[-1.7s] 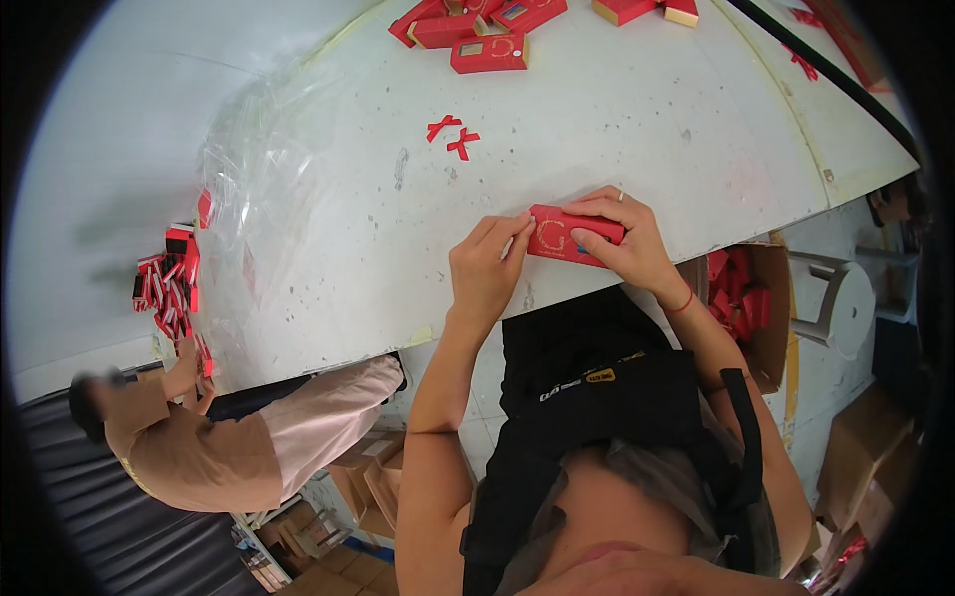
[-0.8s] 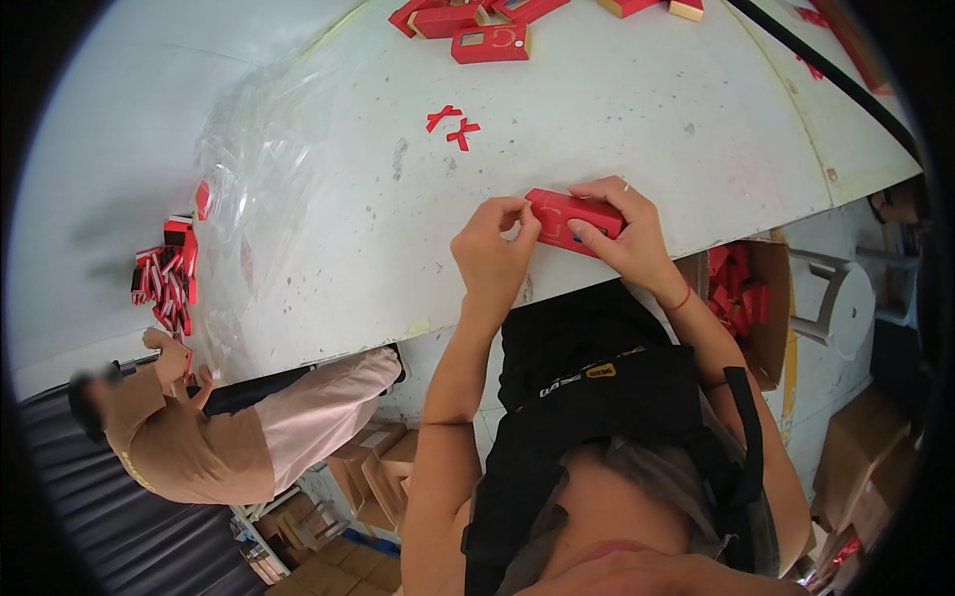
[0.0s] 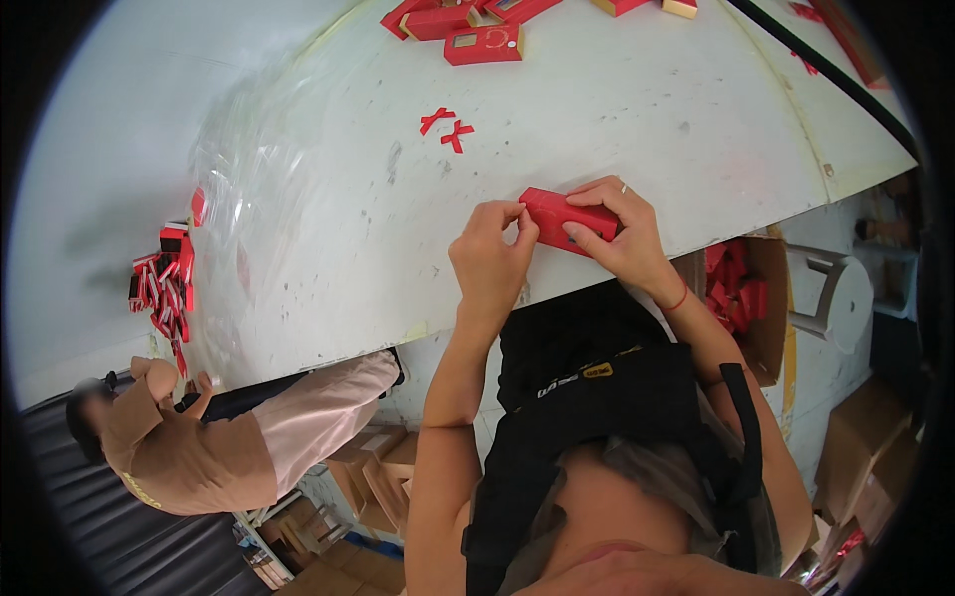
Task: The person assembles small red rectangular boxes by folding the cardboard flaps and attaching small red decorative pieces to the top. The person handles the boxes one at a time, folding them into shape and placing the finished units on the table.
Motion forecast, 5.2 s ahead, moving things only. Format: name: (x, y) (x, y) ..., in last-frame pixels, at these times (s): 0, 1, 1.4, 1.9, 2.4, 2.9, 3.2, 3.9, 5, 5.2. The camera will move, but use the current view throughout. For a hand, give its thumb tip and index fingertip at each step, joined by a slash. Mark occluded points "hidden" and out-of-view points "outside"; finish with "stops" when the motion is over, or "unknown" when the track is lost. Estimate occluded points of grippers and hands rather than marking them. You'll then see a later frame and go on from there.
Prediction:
small red box: (483, 45) (483, 45) (483, 45) (483, 45) (483, 45) (496, 98) (568, 182) (557, 206) stops
red ribbon bow: (457, 136) (525, 176) (538, 181) (535, 180) (557, 182) hidden hidden hidden hidden hidden
left hand: (520, 213)/(515, 207) (510, 180)/(507, 181) (522, 181)/(521, 181) (518, 178)/(526, 175) (546, 168)/(542, 163) (520, 81)/(515, 70) (543, 143)/(537, 150) (524, 176)/(521, 171) (520, 176)/(520, 183) (514, 180)/(516, 188)
right hand: (573, 225)/(576, 201) (566, 225)/(570, 178) (567, 228)/(566, 186) (566, 229)/(566, 186) (591, 239)/(593, 190) (717, 275)/(739, 229) (559, 227)/(572, 147) (582, 227)/(566, 173) (582, 227)/(567, 178) (585, 219)/(574, 170)

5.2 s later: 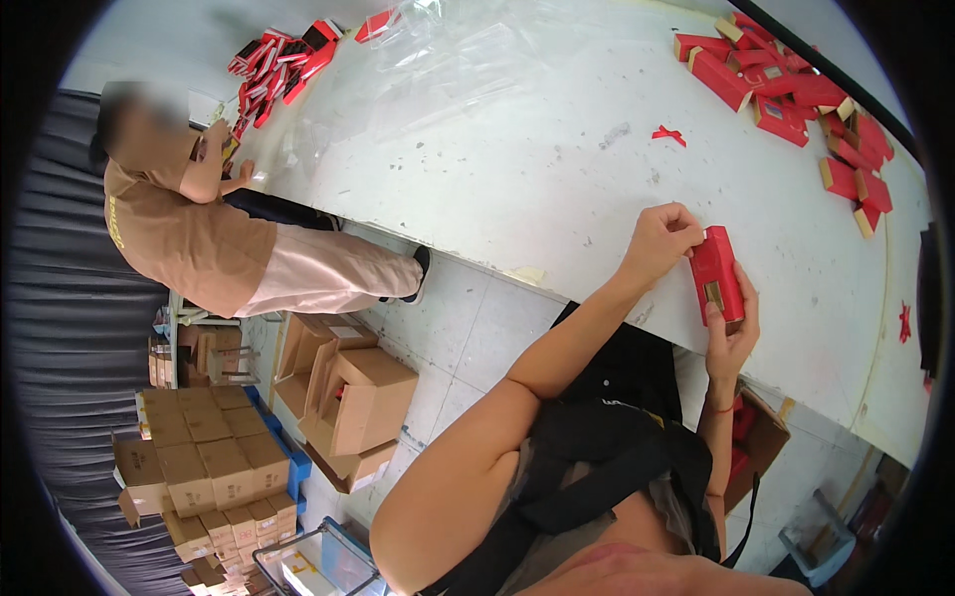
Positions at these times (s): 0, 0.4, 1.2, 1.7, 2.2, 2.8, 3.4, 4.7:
small red box: (716, 277) (746, 285) (733, 280) (732, 281) (731, 282) (735, 283) (753, 480) hidden
small red box: (719, 79) (719, 79) (719, 79) (719, 79) (719, 79) (719, 79) (715, 76) (723, 239)
red ribbon bow: (668, 136) (668, 136) (713, 242) (714, 246) (714, 253) (717, 257) hidden hidden
left hand: (698, 234)/(695, 240) (574, 234)/(567, 239) (701, 238)/(700, 238) (703, 243)/(699, 242) (708, 246)/(702, 245) (717, 251)/(705, 220) (729, 93)/(721, 59) (723, 234)/(717, 185)
right hand: (719, 302)/(739, 264) (757, 303)/(768, 278) (745, 297)/(757, 277) (745, 296)/(755, 277) (747, 297)/(755, 277) (754, 293)/(757, 274) (798, 471)/(814, 457) (723, 243)/(730, 201)

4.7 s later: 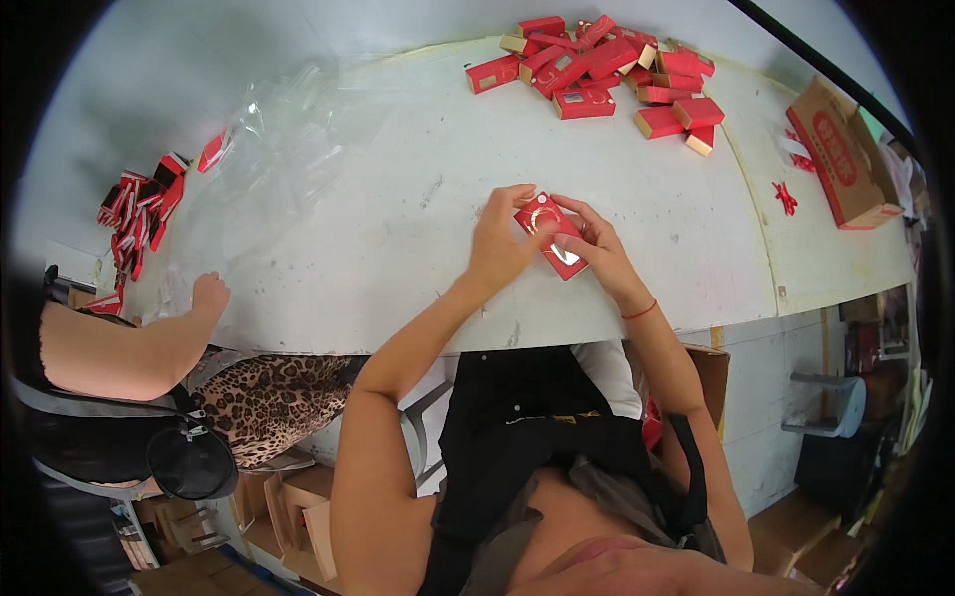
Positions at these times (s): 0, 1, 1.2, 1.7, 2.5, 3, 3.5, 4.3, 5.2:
small red box: (554, 235) (556, 245) (562, 248) (571, 220) (585, 266) stops
red ribbon bow: hidden hidden hidden hidden hidden hidden (567, 229) (560, 259) (563, 239)
red ribbon bow: hidden hidden hidden hidden hidden (665, 205) (640, 202) (585, 197) (585, 197)
left hand: (554, 230)/(531, 191) (528, 221)/(529, 216) (533, 223)/(530, 223) (542, 199)/(539, 201) (420, 354)/(423, 360) (514, 266)/(511, 268) (554, 224)/(556, 224) (564, 256)/(561, 245) (546, 233)/(548, 226)
right hand: (557, 238)/(552, 198) (553, 249)/(552, 212) (554, 251)/(554, 213) (555, 240)/(568, 193) (757, 188)/(766, 178) (665, 206)/(659, 197) (570, 230)/(572, 225) (573, 249)/(569, 253) (580, 244)/(576, 237)

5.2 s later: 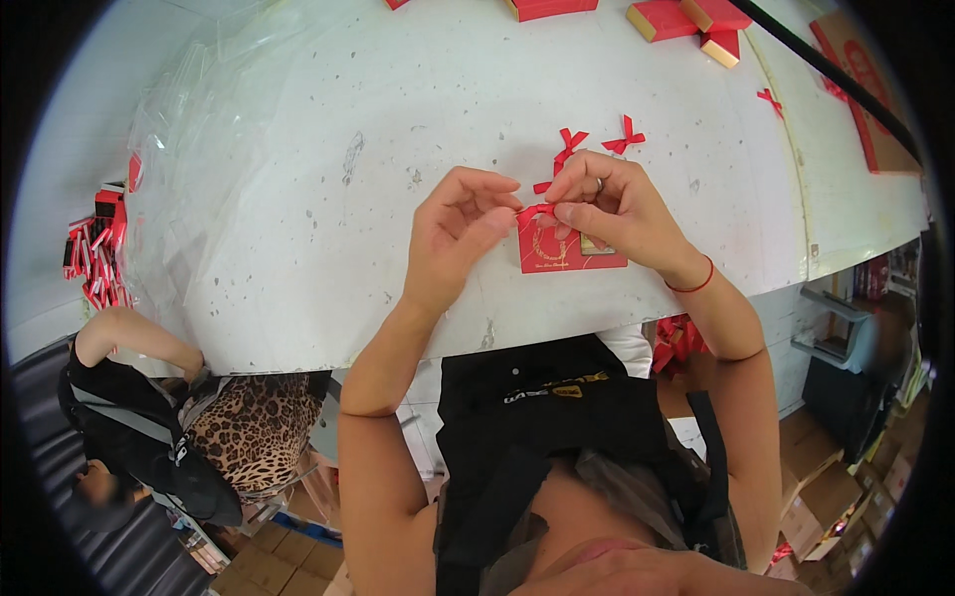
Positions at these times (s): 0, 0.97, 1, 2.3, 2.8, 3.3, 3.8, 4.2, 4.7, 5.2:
small red box: (571, 244) (571, 244) (571, 244) (568, 242) (567, 241) (567, 242) (562, 243) (694, 316) hidden hidden
small red box: (552, 6) (552, 6) (552, 6) (552, 6) (552, 6) (552, 6) (552, 6) (552, 6) (552, 6) outside
red ribbon bow: (534, 213) (519, 217) (509, 210) (528, 224) (520, 224) (523, 227) (531, 221) (674, 292) hidden hidden
left hand: (507, 210)/(509, 197) (510, 212)/(510, 208) (504, 208)/(506, 204) (514, 217)/(511, 213) (509, 213)/(516, 215) (517, 221)/(518, 217) (520, 220)/(512, 221) (451, 155)/(455, 144) (420, 343)/(420, 331) outside
right hand: (561, 216)/(555, 205) (564, 191)/(551, 180) (569, 183)/(555, 170) (548, 221)/(541, 215) (541, 223)/(538, 218) (543, 227)/(541, 220) (561, 270)/(566, 223) (689, 348)/(704, 295) (682, 248)/(680, 223) (525, 135)/(536, 83)

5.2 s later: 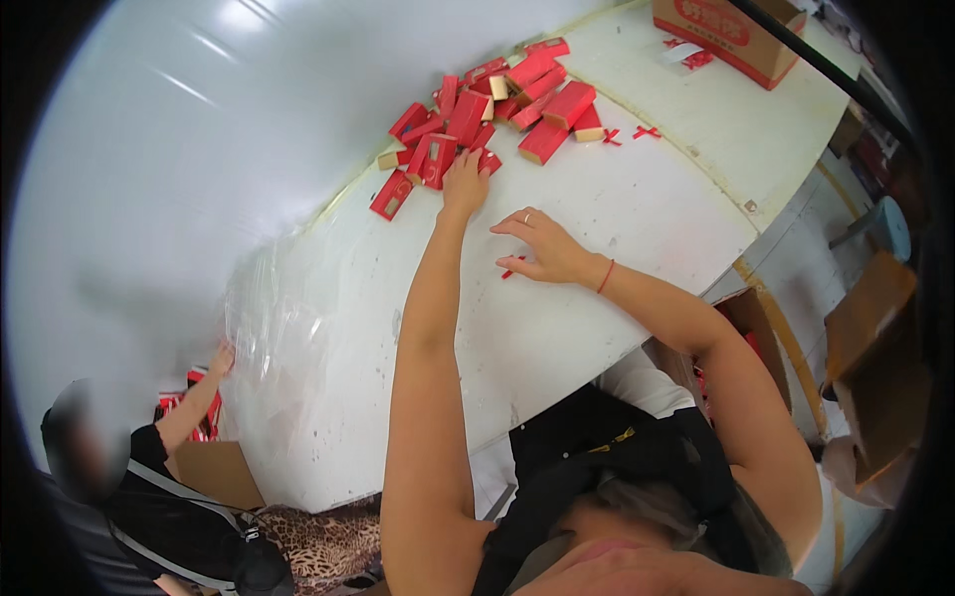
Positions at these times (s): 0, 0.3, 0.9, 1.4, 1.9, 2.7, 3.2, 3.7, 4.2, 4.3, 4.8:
small red box: (477, 167) (510, 211) (514, 251) (511, 256) (508, 259) (517, 333) (518, 322) (503, 330) (501, 329) (500, 329) (515, 326)
red ribbon bow: (509, 271) (509, 271) (509, 271) (509, 271) (509, 271) (509, 271) (512, 267) (481, 325) (478, 326) (475, 326) (492, 320)
left hand: (487, 170)/(476, 149) (509, 196)/(495, 179) (484, 244)/(481, 238) (483, 252)/(481, 244) (495, 247)/(490, 245) (511, 369)/(494, 329) (517, 352)/(492, 313) (524, 348)/(488, 306) (522, 349)/(485, 306) (521, 348)/(484, 305) (504, 322)/(497, 313)
right hand: (504, 265)/(498, 230) (513, 246)/(516, 194) (526, 274)/(500, 226) (525, 278)/(498, 230) (530, 274)/(501, 226) (533, 340)/(520, 324) (531, 270)/(524, 263) (514, 326)/(504, 324) (517, 340)/(504, 332) (523, 339)/(504, 326) (537, 341)/(517, 307)

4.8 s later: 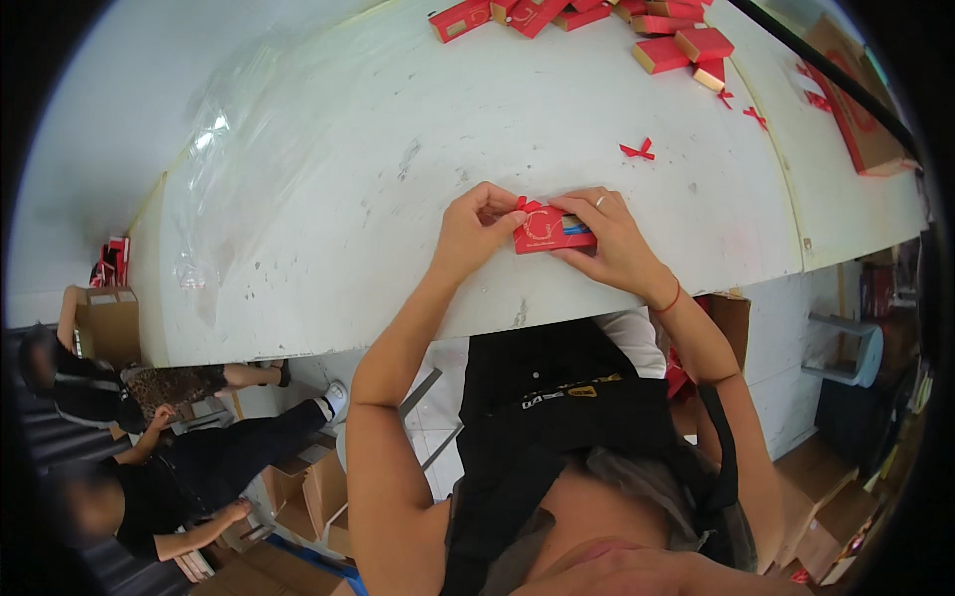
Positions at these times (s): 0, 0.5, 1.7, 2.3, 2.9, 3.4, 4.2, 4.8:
small red box: (661, 55) (661, 55) (555, 194) (599, 164) (597, 159) (588, 183) (573, 197) (561, 212)
left hand: (523, 214)/(514, 200) (518, 222)/(528, 200) (519, 200)/(507, 190) (543, 176)/(541, 178) (543, 174)/(537, 176) (536, 182)/(528, 185) (536, 185)/(531, 185) (511, 192)/(510, 191)
right hand: (560, 253)/(556, 205) (557, 259)/(559, 216) (563, 208)/(566, 175) (581, 195)/(585, 167) (568, 188)/(581, 160) (569, 203)/(584, 175) (566, 216)/(578, 187) (562, 220)/(571, 194)

